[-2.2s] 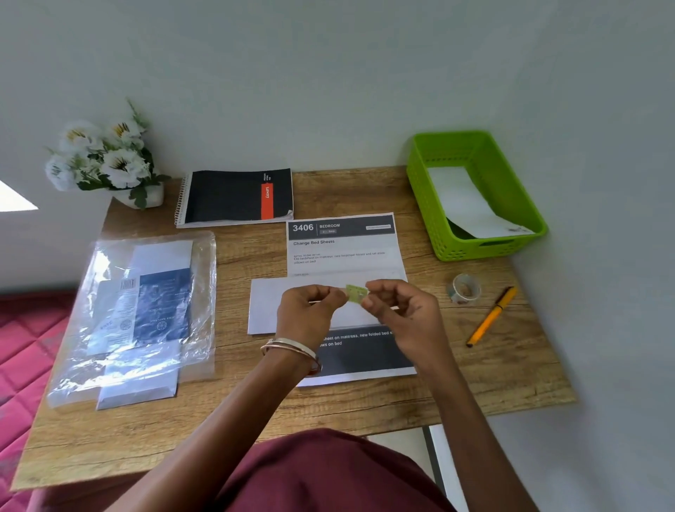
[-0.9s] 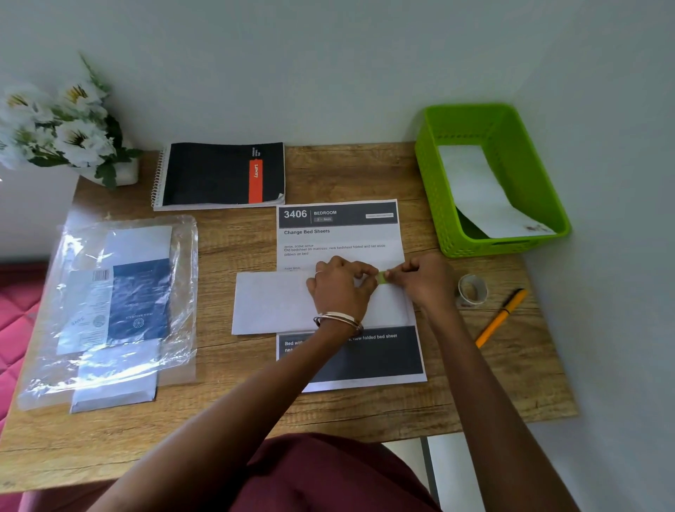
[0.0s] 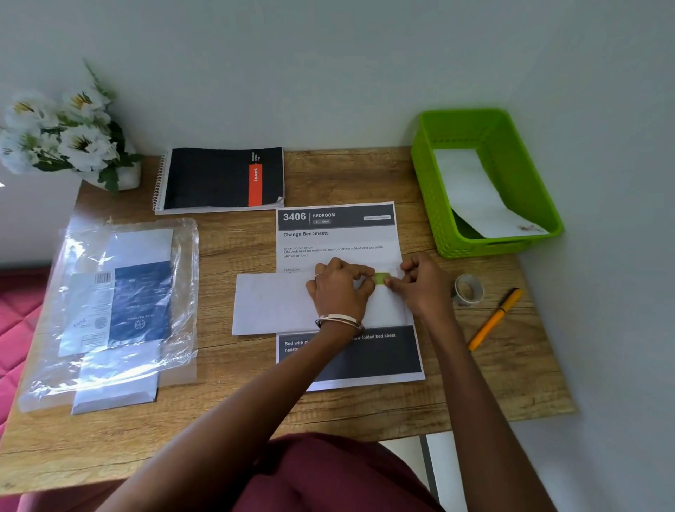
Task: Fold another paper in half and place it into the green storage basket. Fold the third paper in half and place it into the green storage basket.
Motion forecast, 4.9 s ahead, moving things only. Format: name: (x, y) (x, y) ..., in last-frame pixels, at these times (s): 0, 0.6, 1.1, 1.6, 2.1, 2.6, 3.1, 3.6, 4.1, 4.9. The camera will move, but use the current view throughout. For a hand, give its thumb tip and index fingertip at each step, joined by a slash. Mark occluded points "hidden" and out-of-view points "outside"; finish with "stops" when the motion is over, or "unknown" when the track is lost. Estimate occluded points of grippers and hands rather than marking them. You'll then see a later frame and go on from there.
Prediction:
small green stamp sticker: (382, 278) (380, 277) (381, 278) (385, 278) (404, 275) (427, 272) (480, 257) (567, 204) (554, 211) (533, 222)
long white envelope: (321, 302) (321, 302) (321, 299) (320, 288) (333, 271) (342, 272) (390, 246) (517, 183) (492, 191) (491, 196)
left hand: (371, 273)/(370, 268) (364, 284)/(369, 269) (259, 316)/(223, 296) (241, 290)/(241, 288) (237, 246)/(238, 243) (245, 250)/(244, 247) (288, 215)/(292, 206) (391, 212)/(393, 204) (396, 223)/(401, 215) (293, 284)/(284, 251)
right hand: (385, 277)/(401, 269) (377, 280)/(400, 272) (381, 308)/(404, 296) (384, 308)/(401, 296) (408, 273)/(417, 259) (409, 277)/(437, 238) (473, 277)/(483, 260) (541, 213)/(569, 208) (518, 209)/(541, 214) (357, 281)/(366, 267)

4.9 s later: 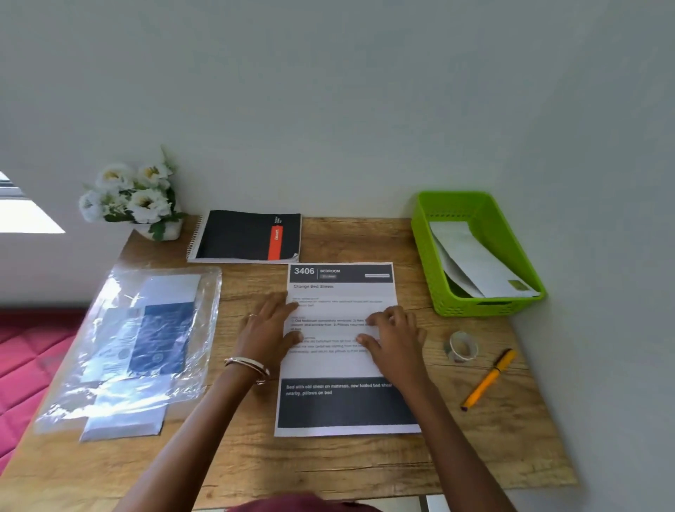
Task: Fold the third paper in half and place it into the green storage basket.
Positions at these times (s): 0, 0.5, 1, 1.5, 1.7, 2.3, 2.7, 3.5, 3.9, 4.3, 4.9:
printed paper sheet with dark bands: (344, 343) (341, 342) (340, 354) (341, 353) (340, 352) (338, 353) (339, 349) (338, 332) (338, 332) (339, 330) (338, 323)
left hand: (300, 330)/(295, 300) (299, 330)/(293, 299) (299, 331)/(286, 284) (294, 333)/(302, 304) (297, 329)/(301, 305) (297, 340)/(300, 309) (296, 335)/(300, 308) (303, 359)/(298, 304) (303, 359)/(298, 303) (302, 357)/(297, 303) (283, 318)/(302, 316)
right hand: (359, 331)/(368, 319) (344, 307)/(351, 249) (327, 328)/(338, 309) (320, 315)/(337, 287) (357, 311)/(379, 286) (318, 391)/(332, 329) (341, 410)/(337, 376) (342, 362)/(348, 340) (354, 380)/(353, 357) (356, 390)/(337, 363) (340, 359)/(338, 358)

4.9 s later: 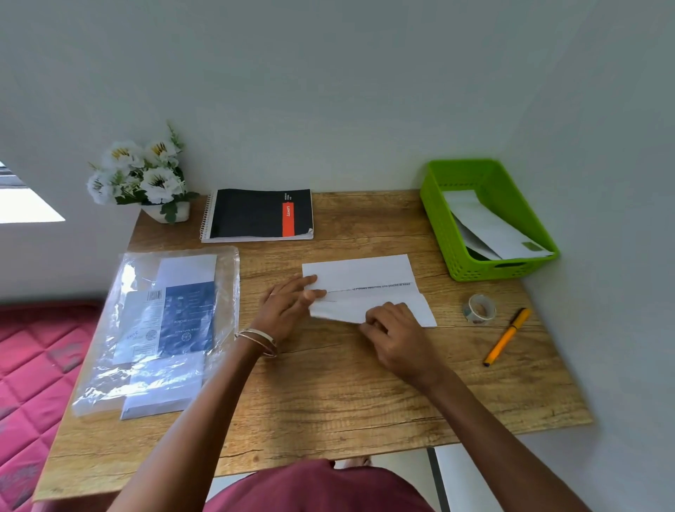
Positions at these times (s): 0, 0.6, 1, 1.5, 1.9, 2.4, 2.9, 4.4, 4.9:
printed paper sheet with dark bands: (365, 291) (361, 288) (359, 288) (360, 288) (358, 293) (355, 293) (352, 314) (365, 316) (365, 316)
left hand: (312, 289)/(325, 288) (318, 297)/(316, 294) (316, 300)/(298, 266) (323, 308)/(324, 279) (314, 314)/(315, 298) (320, 289)/(320, 293) (310, 313)/(293, 282) (121, 418)/(128, 392) (106, 408)/(127, 390)
right hand: (368, 326)/(366, 325) (366, 280)/(368, 255) (399, 285)/(401, 261) (352, 303)/(355, 270) (376, 307)/(382, 282) (391, 286)/(396, 286) (394, 305)/(405, 286) (180, 411)/(183, 395) (168, 406)/(182, 401)

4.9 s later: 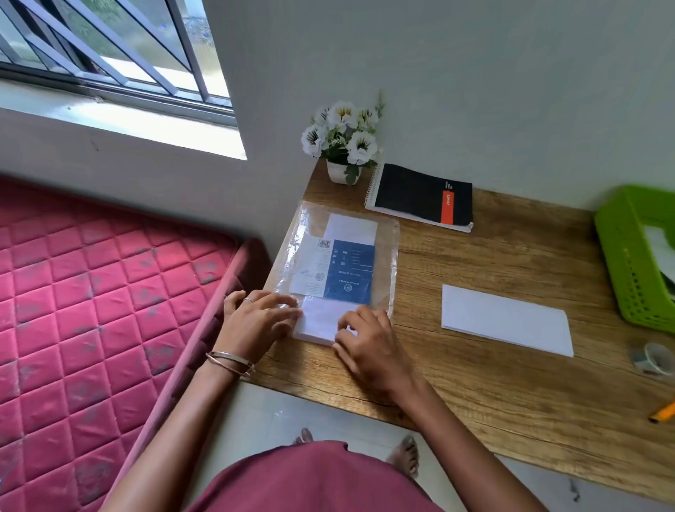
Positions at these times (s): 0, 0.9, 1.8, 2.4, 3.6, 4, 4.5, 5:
long white envelope: (336, 277) (352, 244) (459, 277) (493, 305) (454, 282) (424, 277) (404, 291) (403, 292)
left hand: (291, 325)/(302, 317) (313, 250)/(317, 220) (468, 241)/(484, 249) (502, 264)/(516, 282) (523, 318)/(508, 239) (468, 311)/(473, 246) (443, 328)/(447, 260) (447, 323)/(450, 258)
right hand: (335, 342)/(344, 342) (448, 181)/(444, 185) (617, 273)/(631, 263) (627, 308)/(636, 293) (551, 314)/(549, 289) (567, 295)/(563, 282) (522, 326)/(562, 335) (560, 321)/(568, 325)

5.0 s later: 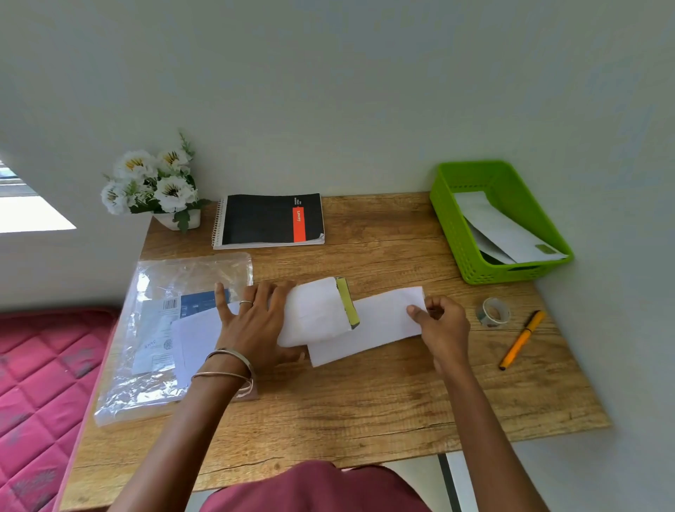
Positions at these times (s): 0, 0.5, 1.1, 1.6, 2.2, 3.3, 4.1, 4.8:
printed paper sheet with dark bands: (366, 325) (424, 265) (407, 289) (416, 287) (407, 295) hidden hidden hidden
long white envelope: (263, 328) (259, 323) (254, 324) (261, 323) (264, 324) (287, 330) (291, 335) (297, 242)
left hand: (305, 348)/(291, 282) (299, 344)/(280, 276) (300, 347)/(280, 277) (303, 347)/(284, 277) (308, 348)/(290, 276) (333, 357)/(313, 278) (333, 357)/(319, 277) (278, 250)/(284, 249)
right hand: (408, 307)/(416, 309) (476, 281)/(482, 272) (457, 290)/(464, 281) (470, 283)/(478, 272) (457, 285)/(461, 271) (338, 313)/(337, 312) (368, 311)/(377, 295) (378, 302)/(378, 285)

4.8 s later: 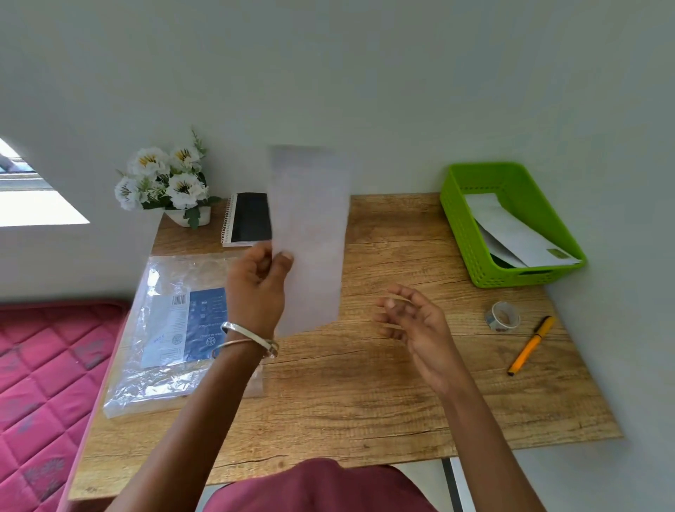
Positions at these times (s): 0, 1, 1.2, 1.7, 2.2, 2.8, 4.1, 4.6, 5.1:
long white envelope: (307, 241) (370, 307) (370, 312) stops
small roll of stamp stickers: (502, 316) (502, 316) (502, 316) (502, 316) (500, 317) (432, 318) (390, 318) (388, 326) (389, 327)
left hand: (287, 249)/(293, 247) (295, 312)/(293, 308) (299, 321)/(292, 297) (304, 326)/(308, 299) (382, 339)/(388, 316) (422, 319)/(423, 314) (386, 317)/(377, 291) (377, 319)/(375, 310) (373, 315)/(370, 319)
right hand: (386, 303)/(386, 286) (442, 302)/(455, 294) (433, 309)/(444, 292) (428, 320)/(436, 305) (493, 330)/(498, 319) (418, 336)/(421, 318) (390, 333)/(390, 324) (387, 340)/(386, 326) (388, 339)/(390, 331)

